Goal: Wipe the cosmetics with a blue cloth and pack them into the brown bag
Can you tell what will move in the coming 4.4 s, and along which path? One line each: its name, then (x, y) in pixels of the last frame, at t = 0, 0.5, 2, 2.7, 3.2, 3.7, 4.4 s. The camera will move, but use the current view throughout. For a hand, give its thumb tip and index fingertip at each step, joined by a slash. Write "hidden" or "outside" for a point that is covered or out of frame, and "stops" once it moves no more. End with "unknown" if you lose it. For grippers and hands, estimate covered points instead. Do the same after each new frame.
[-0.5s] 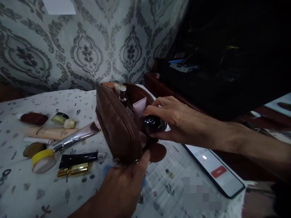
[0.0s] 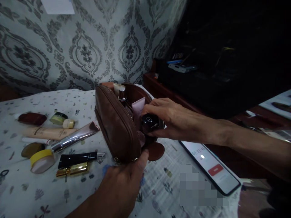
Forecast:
blue cloth: (142, 179) (142, 179) (105, 169) (105, 167) (144, 140) (114, 113) (118, 116)
foundation bottle with black cap: (151, 124) (151, 122) (150, 124) (149, 121) (154, 119) hidden hidden
brown leather cosmetic bag: (126, 124) (126, 124) (126, 123) (126, 123) (124, 113) (132, 124) (130, 123)
left hand: (130, 175)/(147, 151) (128, 175)/(146, 150) (128, 179)/(146, 150) (127, 175)/(146, 148) (138, 138)/(147, 125) (155, 122)/(147, 115) (151, 123)/(146, 120)
right hand: (150, 130)/(141, 122) (147, 130)/(142, 120) (145, 127)/(138, 120) (150, 122)/(145, 117) (154, 121)/(147, 115) (161, 123)/(156, 119) (160, 123)/(155, 124)

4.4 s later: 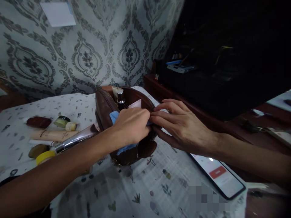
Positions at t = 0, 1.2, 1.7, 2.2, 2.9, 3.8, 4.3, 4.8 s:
blue cloth: (115, 119) (113, 150) (113, 149) (113, 148) (121, 134) (115, 148) (101, 193) outside
left hand: (147, 125)/(143, 122) (130, 143)/(130, 145) unknown
right hand: (154, 125)/(151, 126) (152, 128)/(148, 128) (153, 130)/(148, 127) (153, 129)/(148, 126) (161, 154)/(153, 156) (135, 125)/(128, 122) (145, 211)/(132, 213) (130, 198)/(118, 199)

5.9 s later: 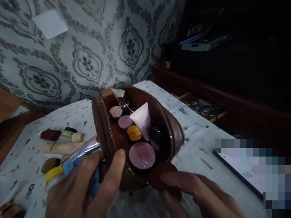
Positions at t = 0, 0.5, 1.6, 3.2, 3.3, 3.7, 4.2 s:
blue cloth: (93, 179) (68, 179) (87, 196) (103, 188) (103, 188) (90, 193) (73, 197)
brown leather cosmetic bag: (136, 136) (135, 137) (128, 140) hidden hidden (134, 135) (134, 135)
left hand: (100, 175)/(120, 152) (99, 181)/(111, 164) (106, 203)/(115, 195) (104, 206)/(116, 196) (104, 205)/(115, 195) (110, 210)/(117, 200) (103, 201)/(103, 194)

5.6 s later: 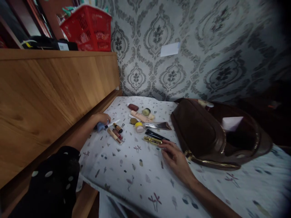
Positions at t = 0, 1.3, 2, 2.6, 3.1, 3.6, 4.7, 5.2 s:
blue cloth: (100, 127) (118, 126) (114, 144) (103, 140) hidden hidden (148, 137) (143, 136)
white and purple tube with pink cap: hidden hidden (142, 149) (141, 149) (141, 148) (143, 148) (142, 147) (150, 146)
gold lipstick tube: (153, 140) (153, 140) (154, 142) (155, 143) (158, 137) stops
slim beige concealer tube: (114, 135) (112, 132) hidden hidden (111, 120) stops
reddish lip gloss tube: (118, 134) hidden (121, 123) (122, 120) stops
left hand: (106, 124)/(109, 122) (135, 135)/(137, 131) (113, 130)/(115, 127) (115, 126)/(115, 119) (135, 130)/(138, 126) (148, 134)/(151, 131) (162, 147)/(162, 146) (157, 149)/(157, 144)
right hand: (163, 150)/(158, 148) (158, 154)/(155, 145) (154, 159)/(147, 152) (155, 158)/(149, 152) (156, 155)/(152, 150) (159, 154)/(155, 147) (159, 153)/(161, 148) (168, 144)/(167, 144)

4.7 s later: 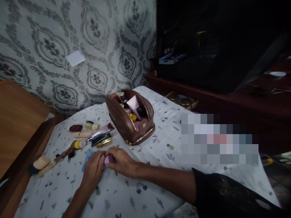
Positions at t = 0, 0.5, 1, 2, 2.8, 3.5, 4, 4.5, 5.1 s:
blue cloth: (87, 160) (85, 160) (90, 163) (102, 157) (89, 164) (99, 166) (99, 166) (104, 168) (102, 167)
white and purple tube with pink cap: (107, 159) (105, 157) (101, 158) (106, 154) (101, 158) (102, 161) (104, 157) (116, 151) (113, 173)
left hand: (104, 158)/(108, 154) (103, 163)/(104, 155) (93, 162)/(94, 161) (106, 157)/(103, 150) (88, 149)/(93, 149) (101, 153)/(102, 158) (97, 153)/(100, 155) (106, 174)/(107, 163) (104, 166)/(108, 158)
right hand: (106, 165)/(105, 158) (105, 153)/(107, 151) (101, 157)/(105, 153) (103, 156)/(110, 153) (103, 156)/(103, 150) (101, 161)/(104, 152) (100, 162)/(102, 155) (111, 136)/(106, 148) (107, 180)/(106, 180)

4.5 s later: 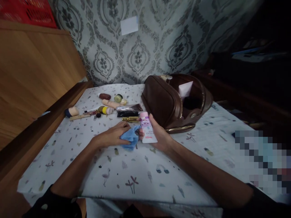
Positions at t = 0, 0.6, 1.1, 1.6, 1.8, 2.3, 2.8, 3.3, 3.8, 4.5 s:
blue cloth: (130, 137) (133, 134) (125, 139) (123, 137) (122, 136) (121, 136) (121, 134) (121, 134) (121, 135) (127, 134)
white and purple tube with pink cap: (147, 128) (145, 143) (138, 141) (142, 140) (141, 138) (136, 137) (140, 140) (139, 139) (140, 141) (135, 138)
left hand: (133, 142)/(134, 134) (138, 134)/(139, 130) (134, 125)/(131, 134) (133, 130)/(135, 127) (131, 125)/(130, 127) (130, 122)/(127, 129) (129, 124)/(130, 125) (130, 125)/(131, 125) (131, 126)/(132, 125) (135, 127)/(136, 119)
right hand: (148, 112)/(138, 121) (138, 146)/(135, 146) (133, 148)/(137, 149) (134, 142)/(136, 144) (134, 130)/(133, 136) (132, 139)/(131, 130) (135, 131)/(131, 126) (134, 131)/(131, 127) (134, 129)/(132, 134) (133, 134)/(133, 120)

